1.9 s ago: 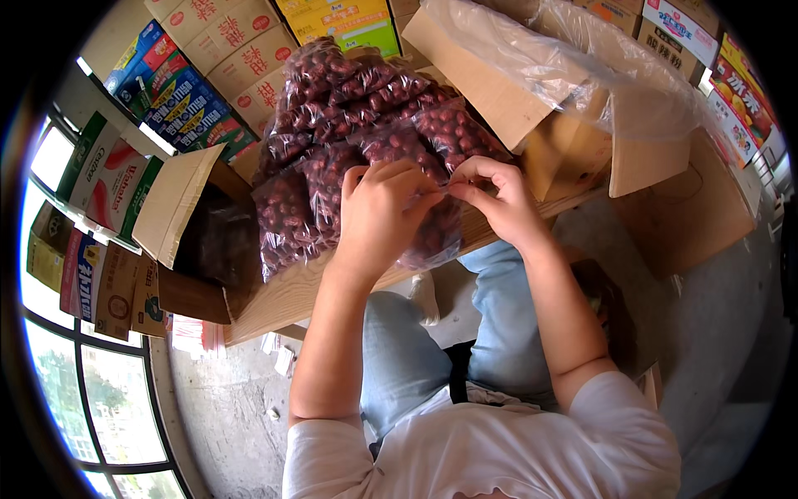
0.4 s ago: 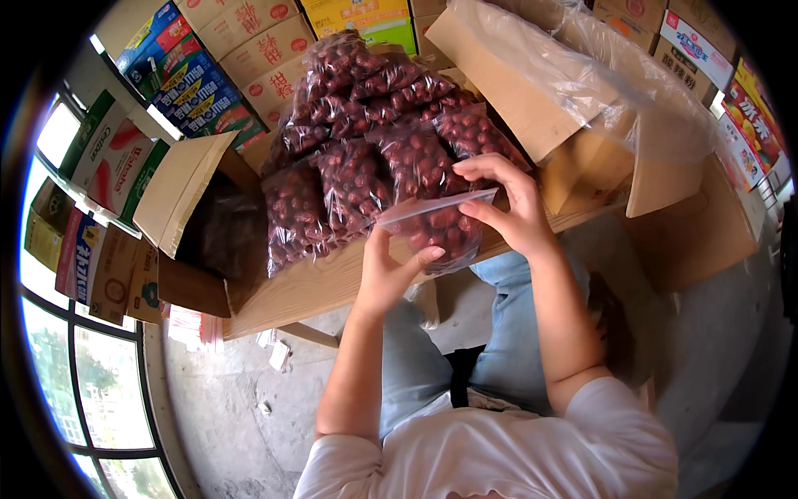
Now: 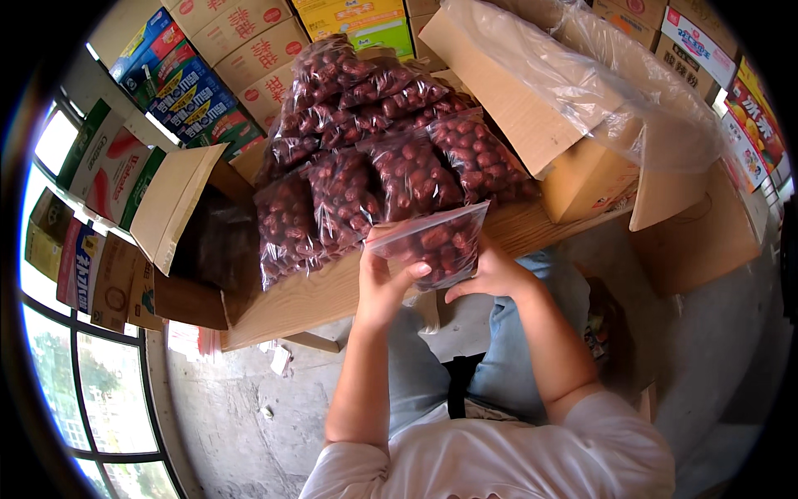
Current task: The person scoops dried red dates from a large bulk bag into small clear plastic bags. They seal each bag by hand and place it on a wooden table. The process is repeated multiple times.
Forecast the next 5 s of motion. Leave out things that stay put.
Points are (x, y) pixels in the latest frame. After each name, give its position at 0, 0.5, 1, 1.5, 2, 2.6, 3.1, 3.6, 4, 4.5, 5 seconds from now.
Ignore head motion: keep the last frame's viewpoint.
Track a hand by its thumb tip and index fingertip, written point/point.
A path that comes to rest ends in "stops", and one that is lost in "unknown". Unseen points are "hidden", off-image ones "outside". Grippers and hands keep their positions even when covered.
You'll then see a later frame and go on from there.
clear zip bag filled with red dates: (431, 247) (435, 232) (306, 173) (307, 188) (303, 183) stops
clear zip bag with red seal strip: hidden hidden hidden hidden hidden (216, 252) (360, 335) (430, 333) (432, 330) (437, 319) (432, 311)
left hand: (429, 268)/(406, 226) (340, 279)/(331, 266) (322, 277)/(304, 268) (321, 276)/(303, 270) (254, 276)/(240, 270) (212, 289)/(205, 285) (309, 363)/(286, 357) (408, 348)/(384, 298) (414, 340)/(397, 306) (407, 324)/(400, 320) (389, 319)/(389, 313)
right hand: (445, 296)/(445, 218) (441, 287)/(441, 226) (297, 201)/(311, 153) (319, 234)/(313, 150) (485, 226)/(502, 196) (503, 237)/(514, 217) (439, 357)/(424, 266) (459, 334)/(460, 325) (466, 316)/(469, 311) (459, 320)/(478, 310) (627, 194)/(638, 174)

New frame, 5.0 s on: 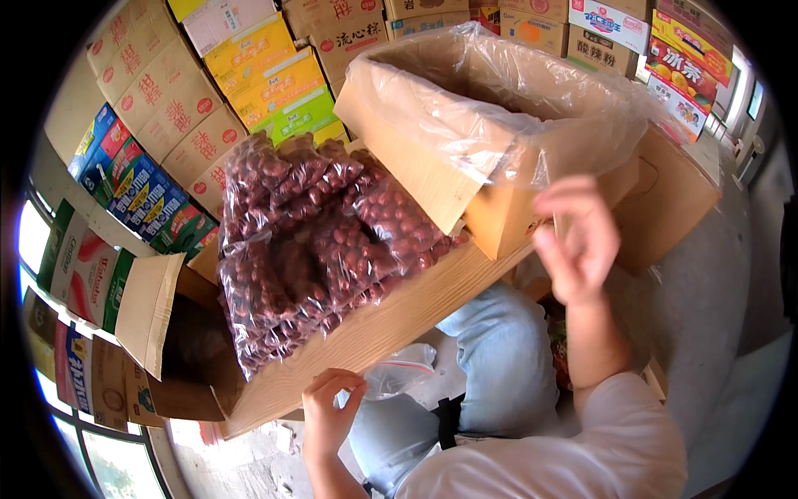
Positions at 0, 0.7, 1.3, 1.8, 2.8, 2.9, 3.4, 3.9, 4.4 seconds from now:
clear zip bag with red seal strip: (397, 372) (393, 378) (243, 78) (467, 75) (562, 150) (571, 155) (585, 183) (564, 211) (587, 215)
large plastic-lined cardboard box of dates: (489, 131) (487, 125) (496, 129) (497, 127) (521, 137) (519, 139) (518, 142) (495, 134) (494, 137)
left hand: (361, 387)/(359, 383) (334, 356)/(351, 353) (205, 159)/(204, 109) (456, 75)/(452, 53) (549, 134)/(516, 142) (563, 151)/(527, 155) (597, 249)/(564, 235) (578, 304)/(552, 288) (584, 284)/(559, 272)
right hand: (532, 231)/(540, 208) (568, 110)/(569, 131) (559, 115)/(562, 132) (565, 120)/(567, 136) (638, 219)/(619, 223) (643, 235)/(621, 236) (646, 298)/(622, 285) (630, 307)/(616, 310) (627, 324)/(609, 310)

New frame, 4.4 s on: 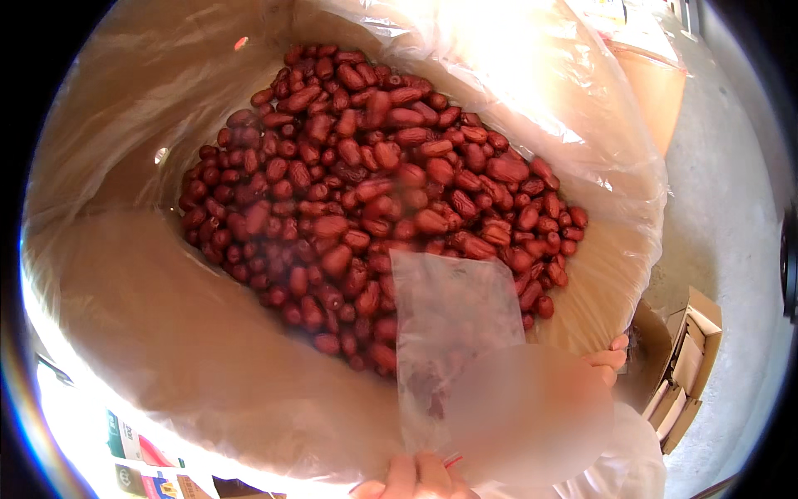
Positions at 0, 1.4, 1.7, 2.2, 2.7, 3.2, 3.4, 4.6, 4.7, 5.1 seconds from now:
clear zip bag with red seal strip: (455, 331) (497, 322) (478, 348) (424, 377) (379, 407) (362, 369) (349, 329) (274, 198) (305, 172) (329, 181)
large plastic-lined cardboard box of dates: (355, 225) (368, 235) (367, 231) (363, 227) (379, 213) (380, 199) (385, 195) (381, 213) (375, 220) (375, 220)
left hand: (424, 466)/(401, 449) (420, 440)/(396, 432) (421, 449)/(399, 441) (324, 474)/(312, 460) (258, 439)/(270, 414) (222, 397)/(250, 376) (215, 362)/(246, 351) (216, 150)/(234, 171) (248, 130)/(259, 146) (281, 159)/(283, 152)
right hand: (575, 413)/(554, 393) (570, 414)/(550, 392) (574, 422)/(554, 396) (565, 430)/(562, 396) (563, 441)/(568, 401) (520, 426)/(546, 395) (490, 389)/(516, 367) (440, 368)/(452, 336) (462, 400)/(451, 350) (334, 255)/(361, 222)

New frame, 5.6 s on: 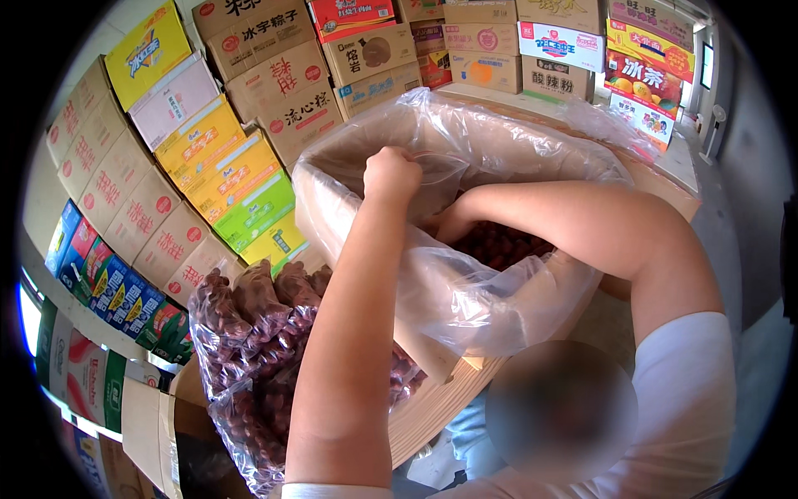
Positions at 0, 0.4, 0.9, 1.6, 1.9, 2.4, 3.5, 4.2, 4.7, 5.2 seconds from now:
clear zip bag with red seal strip: (430, 191) (432, 193) (439, 192) stops
left hand: (407, 168)/(410, 163) (412, 174)/(415, 169) (417, 179)/(419, 175) (416, 180)/(420, 176) (419, 181)/(423, 178) (422, 181)/(426, 178) (422, 184)/(426, 181) (423, 186)/(429, 183) (424, 182)/(429, 180) (424, 180)/(426, 166)
right hand: (425, 259)/(418, 245) (421, 259)/(424, 255) (422, 261)/(437, 253) (424, 259)/(433, 241) (429, 264)/(457, 258) (444, 274)/(450, 275) (473, 288)/(448, 280) (468, 287)/(438, 282) (479, 290)/(446, 284) (479, 284)/(446, 278)

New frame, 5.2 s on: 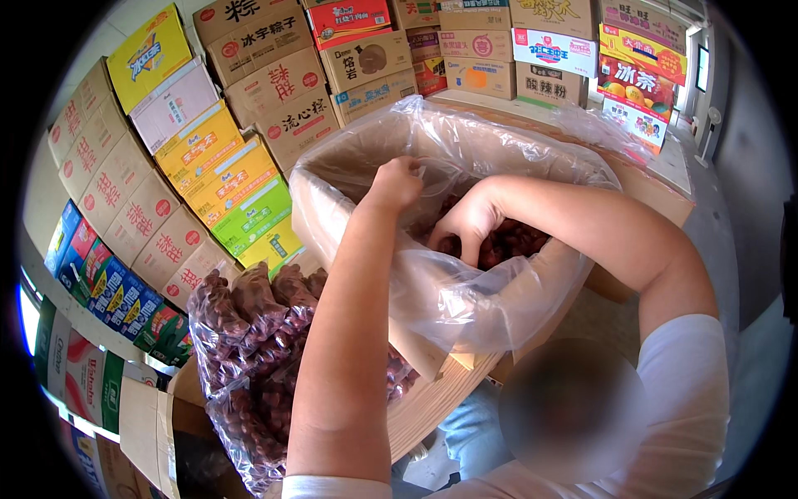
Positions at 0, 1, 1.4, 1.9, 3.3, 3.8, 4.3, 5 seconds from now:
clear zip bag with red seal strip: (431, 196) (433, 211) (430, 215) (431, 210) (438, 199) (439, 198) (435, 200) (431, 199)
handful of dried red dates: (456, 247) (441, 147) (433, 161) (436, 177) hidden hidden hidden hidden
left hand: (416, 179)/(418, 165) (438, 199)/(437, 175) (442, 196)/(443, 174) (438, 192)/(430, 166) (421, 179)/(422, 161) (424, 181)/(424, 162) (417, 183)/(418, 163) (414, 186)/(416, 164)
right hand: (470, 283)/(437, 277) (416, 125)/(425, 137) (416, 137)/(419, 145) (425, 121)/(420, 132) (444, 258)/(464, 248) (478, 276)/(457, 275) (498, 279)/(454, 280) (482, 266)/(439, 265)

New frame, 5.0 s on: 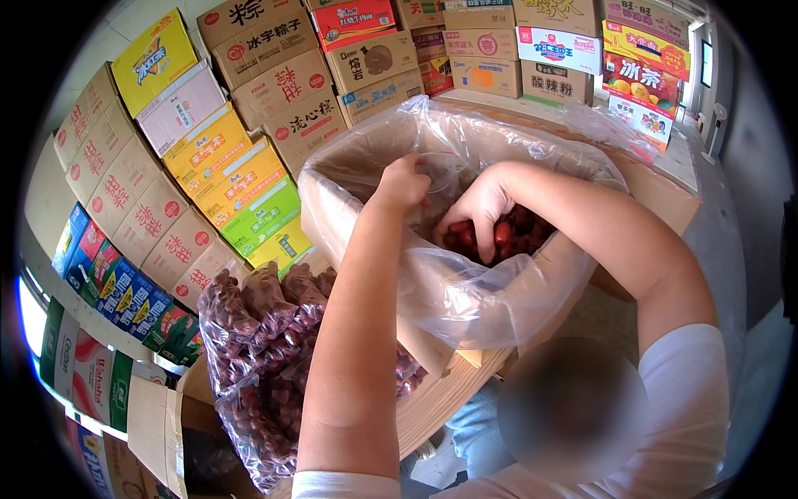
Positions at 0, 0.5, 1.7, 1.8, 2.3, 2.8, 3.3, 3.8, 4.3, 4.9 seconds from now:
clear zip bag with red seal strip: (439, 196) (439, 204) (439, 210) (436, 212) (438, 205) stops
handful of dried red dates: (469, 237) (448, 138) hidden hidden hidden hidden hidden hidden hidden hidden
left hand: (422, 183)/(423, 161) (436, 183)/(435, 158) (438, 183)/(435, 161) (427, 183)/(423, 162) (418, 179)/(420, 173) stops
right hand: (490, 262)/(448, 262) (429, 138)/(427, 122) (426, 121)/(419, 143) (424, 125)/(421, 142) (458, 243)/(465, 228) (451, 257)/(472, 247) (458, 263)/(470, 255) (451, 265)/(472, 260) (471, 282)/(447, 279) (484, 290)/(460, 286)

